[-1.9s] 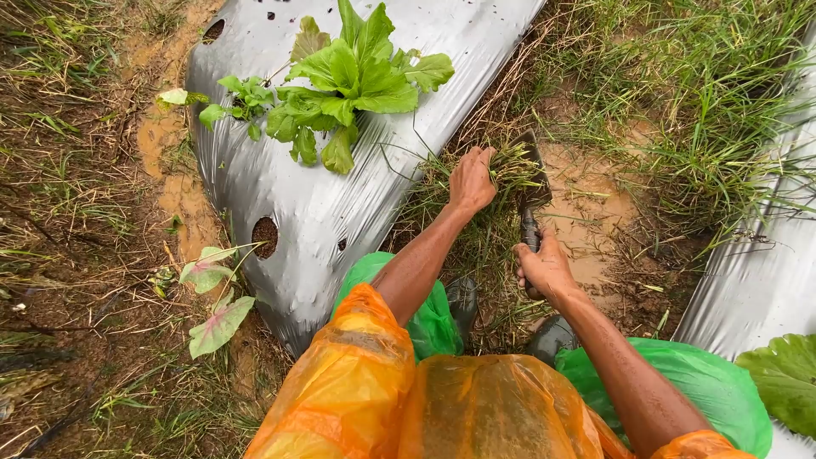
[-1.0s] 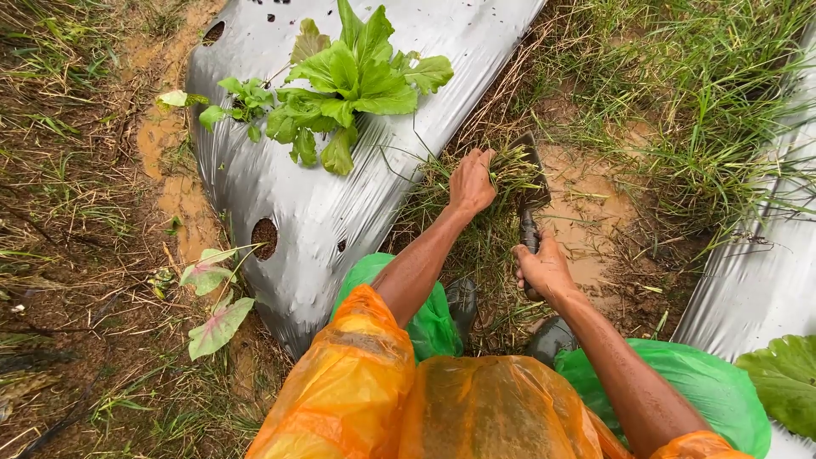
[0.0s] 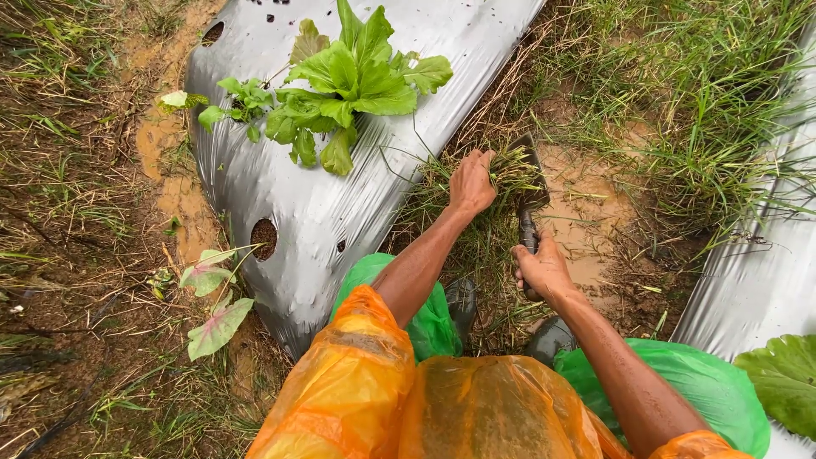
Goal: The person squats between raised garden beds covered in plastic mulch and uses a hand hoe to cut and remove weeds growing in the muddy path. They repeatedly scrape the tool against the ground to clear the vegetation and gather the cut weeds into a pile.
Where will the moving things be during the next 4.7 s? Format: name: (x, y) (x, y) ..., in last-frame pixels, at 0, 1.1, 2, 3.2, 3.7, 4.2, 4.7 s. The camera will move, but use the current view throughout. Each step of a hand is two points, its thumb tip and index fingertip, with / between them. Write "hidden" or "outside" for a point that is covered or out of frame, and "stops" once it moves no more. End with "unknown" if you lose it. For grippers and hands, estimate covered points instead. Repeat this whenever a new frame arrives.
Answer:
hand hoe with black handle: (529, 203) (582, 194) (535, 226) (540, 205) (549, 208) (526, 210) (529, 224)
bunch of grassy weeds: (506, 168) (504, 145) (502, 153) (503, 126) (489, 115) (455, 103) (482, 98)
left hand: (479, 188)/(492, 157) (489, 167)/(475, 133) (475, 173)/(476, 135) (502, 145)/(497, 119) (490, 135)/(463, 105) (474, 117)/(436, 107) (497, 114)/(457, 106)
right hand: (518, 254)/(524, 249) (550, 255)/(568, 239) (521, 278)/(532, 266) (522, 261)/(532, 254) (526, 261)/(536, 257) (510, 266)/(519, 259) (514, 259)/(521, 258)

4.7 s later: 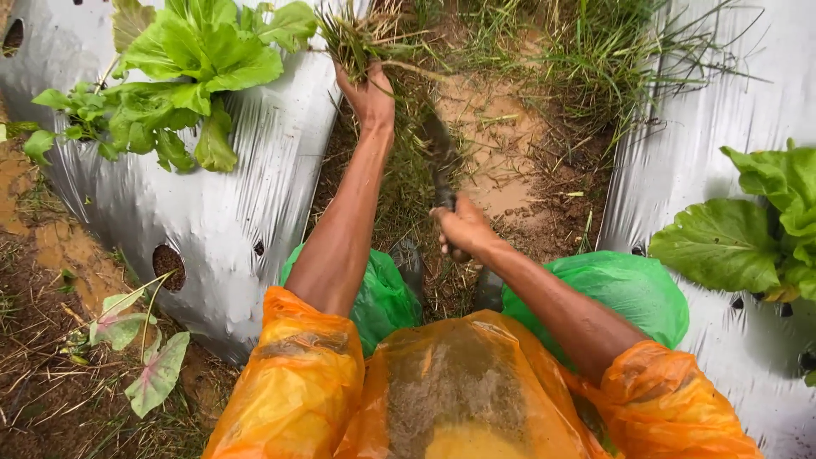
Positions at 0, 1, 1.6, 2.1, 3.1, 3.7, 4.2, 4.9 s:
hand hoe with black handle: (441, 172) (461, 86) (468, 83) (457, 84) (441, 98) (436, 112) (443, 103) (420, 176)
bunch of grassy weeds: (356, 45) (394, 87) (376, 68) (356, 62) (345, 63) stops
left hand: (377, 61)/(333, 61) (396, 109)/(383, 104) (389, 102)/(367, 92) (378, 90)/(361, 86) (366, 88)/(340, 86) (365, 96)/(351, 85) (359, 90)/(337, 85) (366, 91)/(342, 80)
right hand: (436, 213)/(444, 208) (446, 164)/(449, 169) (450, 170)/(455, 162) (445, 173)/(452, 154) (445, 176)/(449, 162) (441, 190)/(446, 178) (442, 186)/(447, 175) (432, 221)/(437, 214)

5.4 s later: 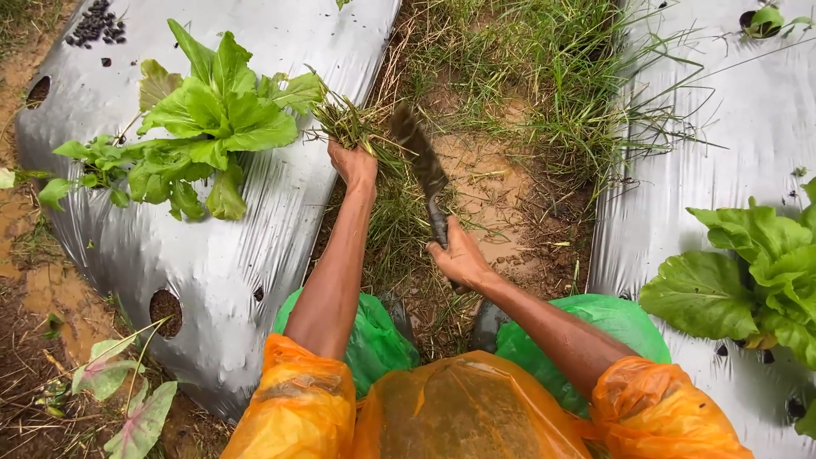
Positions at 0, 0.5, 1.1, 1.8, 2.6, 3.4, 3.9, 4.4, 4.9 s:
hand hoe with black handle: (427, 179) (429, 185) (429, 216) (426, 214) (426, 212) (427, 212) (423, 211) (431, 179) (453, 146)
bunch of grassy weeds: (348, 125) (349, 127) (351, 122) (348, 124) (348, 127) (347, 128) (343, 130) (335, 132) (420, 157)
left hand: (368, 146)/(344, 137) (367, 149)/(340, 141) (378, 144)/(353, 135) (368, 141)/(343, 132) (366, 144)/(349, 134) (363, 144)/(347, 135) (368, 138)/(337, 135) (353, 154)/(326, 141) (410, 186)/(405, 165)
right hand: (435, 243)/(438, 234) (436, 249)/(440, 243) (437, 265)/(447, 261) (436, 262)/(443, 258) (436, 262)/(444, 258) (437, 261)/(444, 258) (432, 258)/(442, 255) (433, 229)/(435, 239) (422, 192)/(443, 201)

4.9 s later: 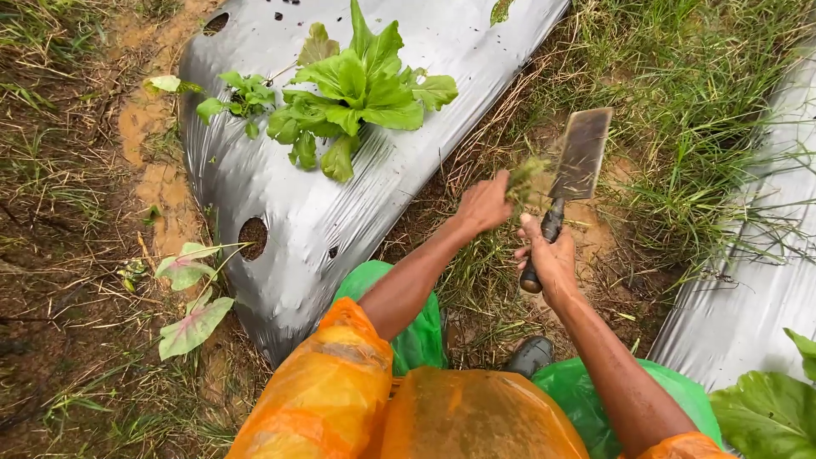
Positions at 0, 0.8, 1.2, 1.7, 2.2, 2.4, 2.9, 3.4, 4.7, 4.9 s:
hand hoe with black handle: (570, 182) (627, 194) (612, 198) (608, 183) (559, 151) (554, 155) (520, 192) (519, 215) (546, 251) (542, 250)
bunch of grassy weeds: (525, 182) (553, 216) (549, 210) (520, 172) (489, 160) (488, 156) (483, 162) (495, 169) (494, 169) (484, 177)
left hand: (505, 206)/(507, 185) (525, 234)/(537, 203) (541, 227)/(544, 196) (504, 192)/(503, 189) (469, 186)/(471, 174) (466, 183)/(469, 172) (467, 186)/(468, 173) (477, 188)/(486, 172) (479, 192)/(479, 177) (470, 199)/(468, 184)
right hand: (525, 214)/(538, 229) (576, 208)/(582, 221) (568, 209)/(571, 223) (562, 207)/(567, 215) (557, 217)/(553, 218) (548, 221)/(550, 228) (534, 239)/(539, 247) (530, 256)/(537, 267) (551, 277)/(556, 290) (548, 276)/(554, 290)

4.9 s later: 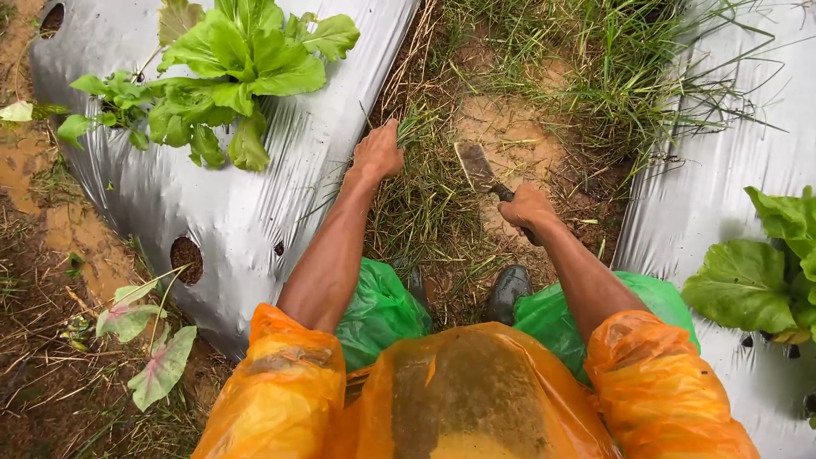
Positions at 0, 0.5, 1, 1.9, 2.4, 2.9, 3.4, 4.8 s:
hand hoe with black handle: (492, 185) (488, 188) (490, 186) (500, 193) stops
bunch of grassy weeds: (412, 126) (407, 123) (411, 125) (417, 143) stops
left hand: (404, 154)/(397, 138) (402, 151)/(393, 134) (406, 152)/(397, 134) (414, 164)/(404, 146) stops
right hand: (503, 210)/(512, 222) (498, 213)/(515, 213) (511, 209)/(524, 196) (527, 202)/(532, 189) (532, 208)/(538, 197) stops

